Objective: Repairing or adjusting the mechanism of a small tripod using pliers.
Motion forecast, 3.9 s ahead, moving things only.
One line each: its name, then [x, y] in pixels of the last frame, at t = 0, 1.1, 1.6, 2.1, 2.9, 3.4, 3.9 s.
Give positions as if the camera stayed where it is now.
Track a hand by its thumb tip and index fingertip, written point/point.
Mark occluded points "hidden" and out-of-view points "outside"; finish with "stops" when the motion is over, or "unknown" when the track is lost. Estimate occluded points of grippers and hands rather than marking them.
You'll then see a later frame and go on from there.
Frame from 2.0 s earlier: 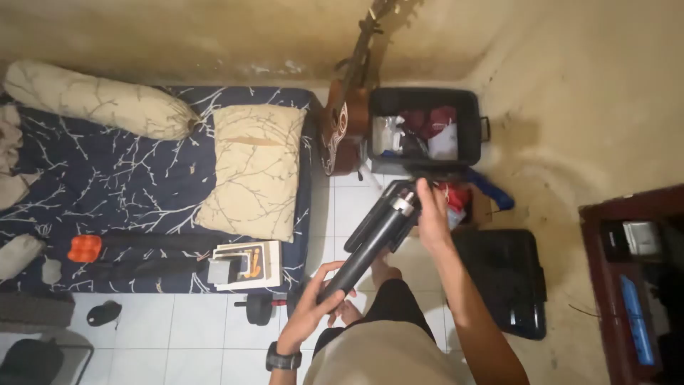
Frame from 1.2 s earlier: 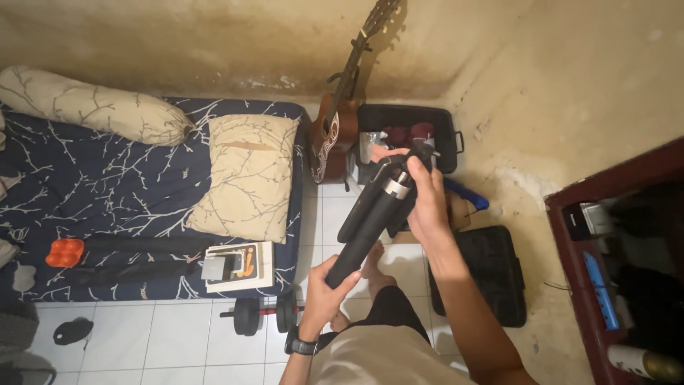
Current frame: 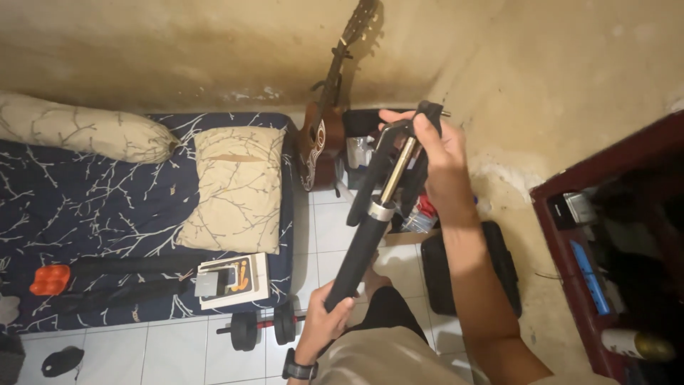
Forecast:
black folding tripod: [379, 209] [371, 209] [364, 231] [346, 228] [335, 238] [330, 257] [317, 296]
left hand: [353, 298]/[355, 296] [290, 253]/[342, 234] [358, 249]/[364, 245] [340, 243]/[347, 242] [328, 273]/[294, 218] [304, 200]/[285, 171] [299, 220]/[296, 214]
right hand: [420, 115]/[389, 116] [423, 141]/[387, 152] [384, 169]/[362, 186] [357, 177]/[344, 185] [335, 253]/[344, 211] [290, 180]/[298, 171] [292, 203]/[300, 210]

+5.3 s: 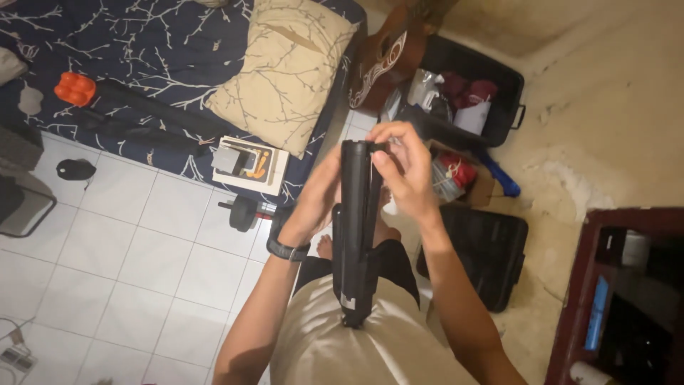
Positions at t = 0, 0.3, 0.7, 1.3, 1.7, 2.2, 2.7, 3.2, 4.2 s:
black folding tripod: [356, 237] [367, 235] [378, 224] [381, 193] [381, 192] [385, 223] [388, 247] [393, 245] [381, 211]
left hand: [333, 156]/[360, 143] [356, 208]/[371, 180] [388, 226]/[389, 193] [389, 222]/[385, 173] [386, 223]/[371, 169] [397, 252]/[395, 213] [400, 262]/[400, 233] [403, 257]/[400, 229] [397, 230]/[390, 186]
right hand: [376, 154]/[379, 143] [401, 159]/[404, 143] [416, 180]/[422, 148] [419, 177]/[419, 147] [410, 183]/[407, 161] [403, 196]/[395, 184] [398, 298]/[388, 218] [398, 279]/[394, 223] [381, 226]/[399, 180]

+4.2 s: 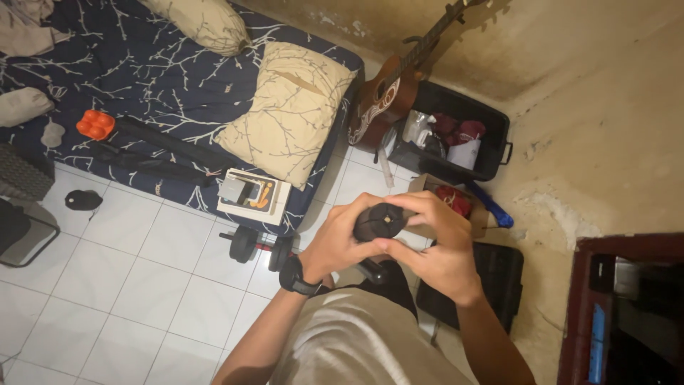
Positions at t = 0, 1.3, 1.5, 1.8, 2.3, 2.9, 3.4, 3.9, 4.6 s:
black folding tripod: [378, 227] [403, 173] [410, 157] [434, 146] [459, 151] [445, 154] [402, 166] [384, 156] [385, 129]
left hand: [393, 245]/[386, 207] [425, 195]/[408, 154] [426, 177]/[404, 123] [443, 178]/[418, 132] [470, 167]/[447, 143] [451, 192]/[435, 169] [403, 206]/[372, 179] [379, 187]/[357, 137] [373, 161]/[358, 141]
right hand: [378, 240]/[394, 197] [432, 189]/[429, 156] [435, 175]/[438, 143] [448, 153]/[462, 123] [479, 143]/[491, 106] [460, 124]/[473, 93] [423, 145]/[435, 114] [413, 140]/[423, 102] [417, 99]/[422, 61]

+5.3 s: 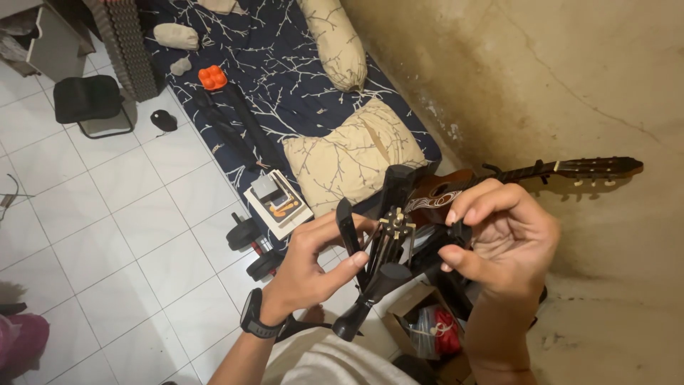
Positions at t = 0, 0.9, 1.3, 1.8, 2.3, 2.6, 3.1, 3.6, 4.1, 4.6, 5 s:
black folding tripod: [387, 241] [383, 270] [365, 274] [371, 249] [380, 252] [382, 254] [397, 269] [391, 266] [385, 270] [401, 274] [401, 279]
left hand: [362, 257]/[368, 227] [388, 310]/[402, 266] [383, 309]/[395, 286] [379, 292]/[377, 251] [368, 278]/[353, 252] [377, 287]/[348, 230] [387, 296]/[376, 246] [341, 262]/[364, 232] [355, 247]/[373, 229] [350, 210]/[366, 183] [331, 200]/[356, 192]
right hand: [447, 243]/[472, 217] [464, 257]/[479, 241] [470, 260]/[487, 246] [405, 271]/[447, 231] [391, 264]/[423, 256] [393, 260]/[417, 256] [398, 272]/[422, 258] [391, 265]/[412, 251] [383, 270]/[402, 253] [420, 261]/[442, 263] [431, 262]/[456, 263]

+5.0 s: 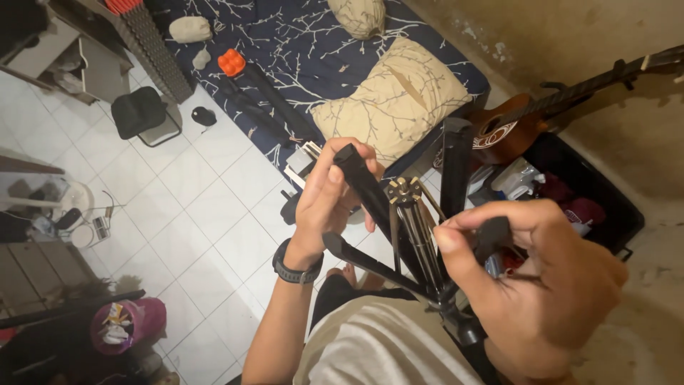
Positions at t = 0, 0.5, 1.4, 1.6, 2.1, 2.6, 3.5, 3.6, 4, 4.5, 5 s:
black folding tripod: [420, 241] [429, 234] [471, 217] [476, 220] [457, 223] [431, 225] [421, 209] [419, 208] [406, 210] [412, 200] [421, 200]
left hand: [331, 167]/[365, 152] [330, 159]/[366, 150] [420, 246]/[400, 197] [423, 249]/[403, 204] [420, 227]/[419, 191] [395, 219]/[411, 188] [400, 211]/[394, 175] [396, 214]/[390, 182] [386, 217]/[380, 185] [394, 201]/[391, 142] [373, 222]/[391, 160]
right hand: [449, 219]/[479, 215] [449, 160]/[469, 160] [622, 210]/[586, 178] [598, 215]/[583, 197] [468, 243]/[523, 197] [425, 241]/[479, 222] [434, 210]/[472, 174] [431, 212]/[472, 179] [421, 212]/[461, 184] [428, 190]/[468, 160] [432, 199]/[483, 178]

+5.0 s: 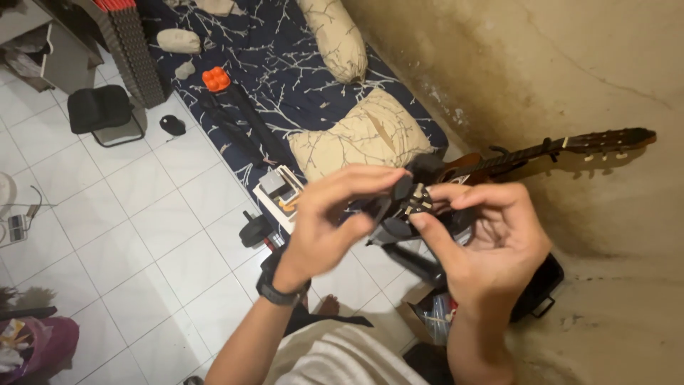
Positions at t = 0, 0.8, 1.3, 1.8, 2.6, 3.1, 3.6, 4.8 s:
black folding tripod: [415, 211] [392, 237] [377, 257] [370, 261] [378, 248] [371, 283] [362, 289] [352, 274]
left hand: [377, 223]/[392, 175] [351, 230]/[394, 208] [327, 271]/[376, 229] [343, 284]/[363, 227] [366, 256]/[352, 235] [343, 299]/[330, 260] [331, 302]/[322, 262] [338, 296]/[330, 259]
right hand: [421, 213]/[464, 198] [380, 245]/[414, 250] [364, 271]/[393, 269] [351, 289]/[386, 273] [368, 268]/[403, 253] [362, 327]/[388, 312] [351, 337]/[375, 317] [339, 316]/[369, 302]

